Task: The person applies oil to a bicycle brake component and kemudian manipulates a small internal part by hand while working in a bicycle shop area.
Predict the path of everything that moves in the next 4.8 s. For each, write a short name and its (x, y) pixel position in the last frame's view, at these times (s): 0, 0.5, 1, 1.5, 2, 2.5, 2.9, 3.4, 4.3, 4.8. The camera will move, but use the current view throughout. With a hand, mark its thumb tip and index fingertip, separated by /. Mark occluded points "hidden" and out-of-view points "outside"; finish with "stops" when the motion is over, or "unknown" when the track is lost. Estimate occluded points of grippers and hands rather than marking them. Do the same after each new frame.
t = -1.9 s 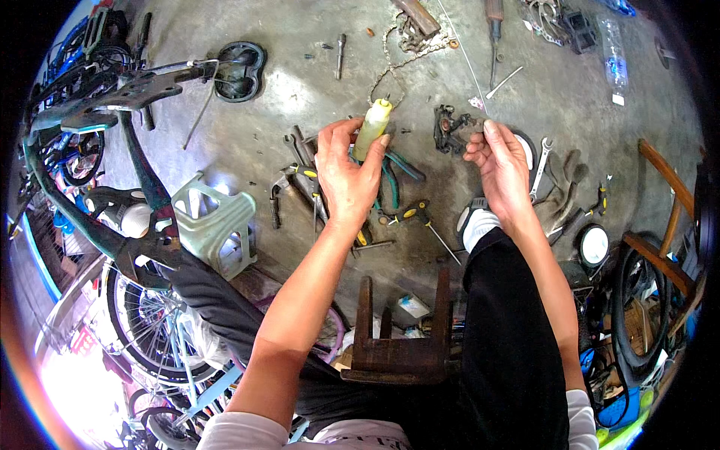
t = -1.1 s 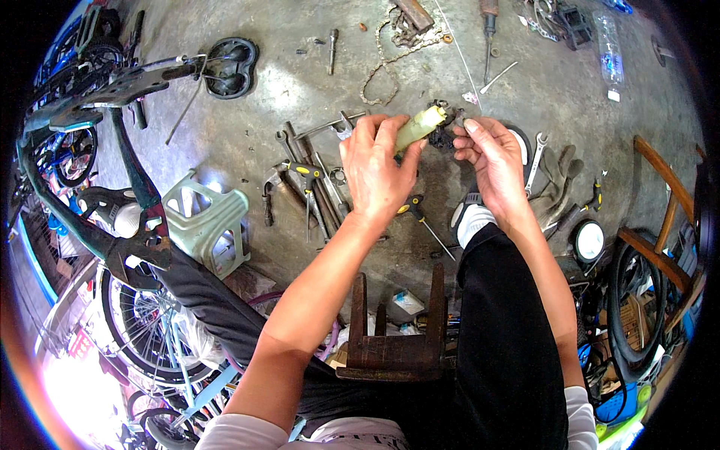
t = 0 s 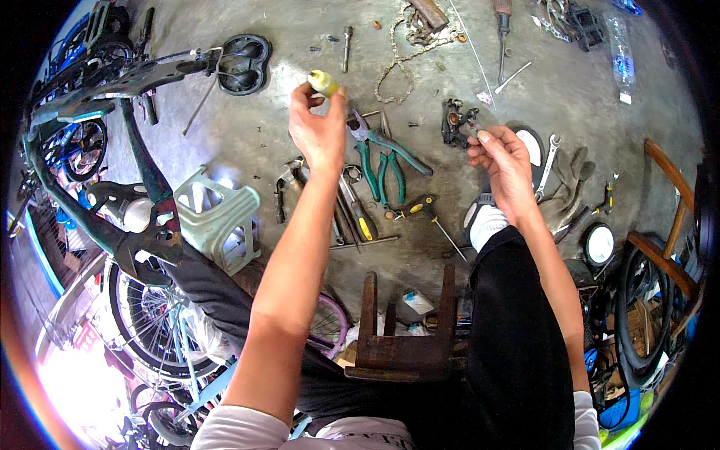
small metal spring clip: (474, 130) (474, 130) (495, 124) (493, 122) (476, 128) (476, 131) stops
left hand: (340, 93)/(313, 88) (336, 83)/(308, 84) (336, 198)/(318, 188) (362, 213)/(354, 205) (369, 210)/(364, 200) (436, 123)/(435, 119) (449, 126)/(449, 123) (456, 124)/(455, 128) stops
right hand: (485, 133)/(480, 131) (486, 134)/(481, 132) (506, 132)/(503, 126) (502, 129)/(496, 124) (488, 134)/(484, 131) (484, 134)/(481, 135) (484, 135)/(480, 135) (480, 135)/(480, 139) stops

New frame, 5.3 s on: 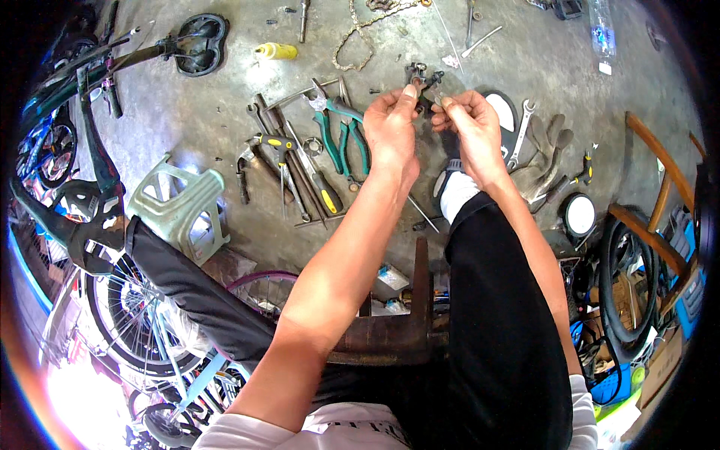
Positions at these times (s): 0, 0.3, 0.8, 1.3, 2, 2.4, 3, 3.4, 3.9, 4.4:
small red brake pad: (414, 85) (414, 88) (423, 94) (418, 94) (418, 92) (427, 94) (427, 90) (434, 94) (434, 94) (429, 89)
left hand: (411, 89)/(410, 93) (410, 93)/(404, 94) (418, 98)/(410, 94) (417, 97)/(412, 95) (419, 96)/(413, 95) (421, 95)/(416, 95) (425, 94)/(420, 92) (427, 94)/(421, 94) (427, 93)/(421, 92) (420, 91)/(414, 90)

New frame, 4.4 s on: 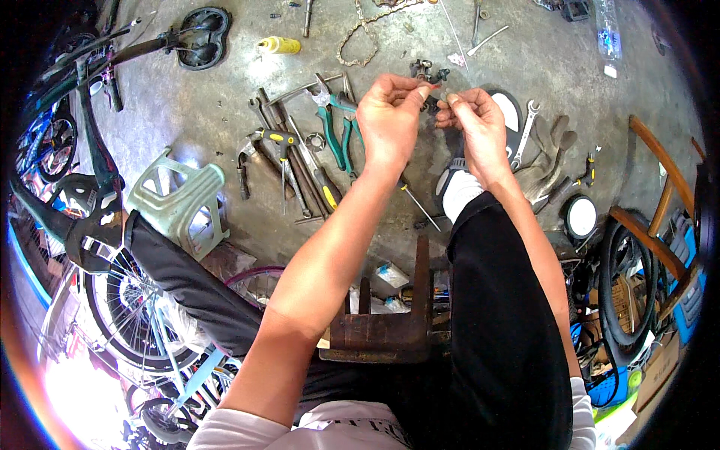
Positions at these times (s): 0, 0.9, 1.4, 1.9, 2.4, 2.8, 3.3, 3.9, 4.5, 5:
small metal spring clip: (444, 96) (442, 97) (444, 102) (438, 104) (443, 97) (440, 99) (441, 100) (438, 102) (440, 100) (463, 85)
small red brake pad: (434, 87) (419, 96) (422, 99) (428, 101) (423, 94) (427, 95) (414, 92) (422, 98) (409, 98) (436, 93)
left hand: (425, 88)/(419, 87) (412, 101)/(409, 99) (413, 106)/(410, 100) (418, 105)/(416, 102) (419, 101)/(412, 101) (420, 101)/(412, 103) (412, 100)/(399, 101) (423, 105)/(409, 106) (406, 103)/(396, 103) (429, 97)/(420, 94)
right hand: (452, 97)/(451, 101) (450, 98)/(452, 100) (454, 102)/(456, 102) (450, 103)/(451, 104) (451, 102)/(451, 102) (449, 101)/(449, 101) (445, 111)/(456, 108) (445, 117)/(455, 112) (448, 108)/(456, 105) (471, 94)/(467, 87)

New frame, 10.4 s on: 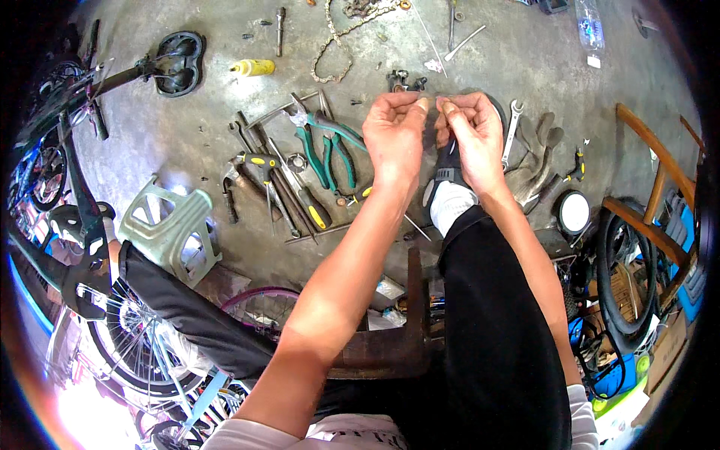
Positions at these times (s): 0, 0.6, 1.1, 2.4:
small metal spring clip: (442, 101) (445, 99) (436, 99) (418, 117)
small red brake pad: (440, 99) (443, 95) (435, 98) (416, 116)
left hand: (423, 100)/(414, 97) (430, 108)/(424, 104) (433, 102)/(431, 98) (402, 113)/(415, 114)
right hand: (449, 106)/(448, 106) (454, 104)/(449, 102) (444, 105)/(443, 107) (425, 128)/(426, 118)

